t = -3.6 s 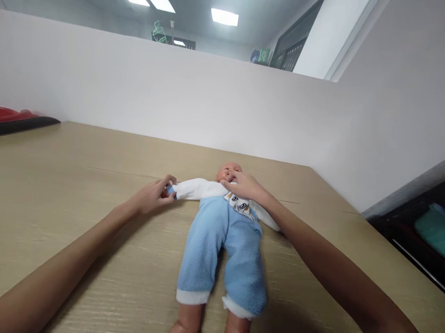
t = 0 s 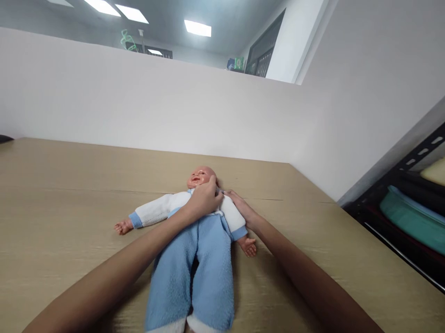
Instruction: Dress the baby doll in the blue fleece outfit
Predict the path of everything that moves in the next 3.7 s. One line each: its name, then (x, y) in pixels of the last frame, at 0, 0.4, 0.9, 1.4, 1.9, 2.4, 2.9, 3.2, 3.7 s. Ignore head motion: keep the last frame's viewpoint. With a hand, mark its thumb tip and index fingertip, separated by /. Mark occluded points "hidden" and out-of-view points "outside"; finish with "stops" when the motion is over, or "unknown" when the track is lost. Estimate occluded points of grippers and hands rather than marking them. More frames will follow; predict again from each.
baby doll in white clothes: (198, 215) (199, 215) (202, 215) (202, 217) (206, 218) (207, 221) (204, 219) (206, 220) (203, 217)
blue fleece overalls with elephant bib: (196, 245) (195, 247) (197, 245) (198, 247) (209, 249) (209, 255) (205, 252) (207, 253) (204, 250)
left hand: (218, 193)/(219, 189) (212, 189)/(217, 187) (184, 208)/(184, 204) (179, 215)/(179, 216) (182, 221)/(179, 224) (184, 220)/(182, 224) (172, 219)/(176, 213) (223, 208)/(227, 204) (253, 207)/(259, 193)
right hand: (222, 192)/(220, 197) (246, 212)/(236, 202) (238, 211)/(231, 203) (231, 217)/(230, 221) (229, 220)/(228, 214) (227, 217)/(223, 218) (231, 223)/(231, 221) (234, 229)/(238, 225) (238, 247)/(252, 247)

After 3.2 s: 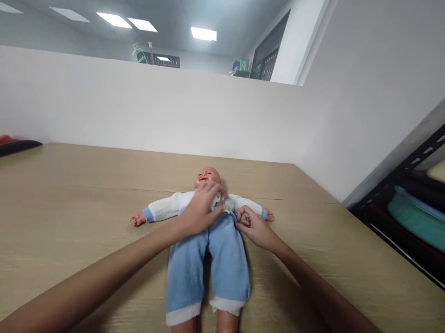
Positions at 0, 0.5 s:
left hand: (223, 203)/(227, 201) (253, 205)/(259, 192)
right hand: (234, 225)/(239, 221) (237, 241)/(251, 242)

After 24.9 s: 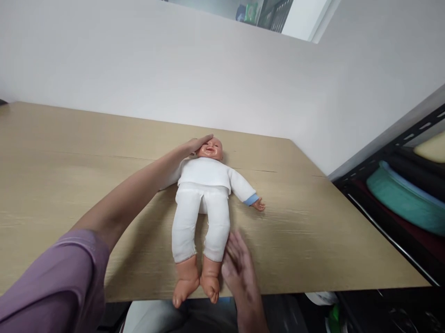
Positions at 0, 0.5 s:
left hand: (213, 135)/(206, 148) (241, 200)/(241, 199)
right hand: (223, 268)/(233, 241) (218, 298)/(213, 284)

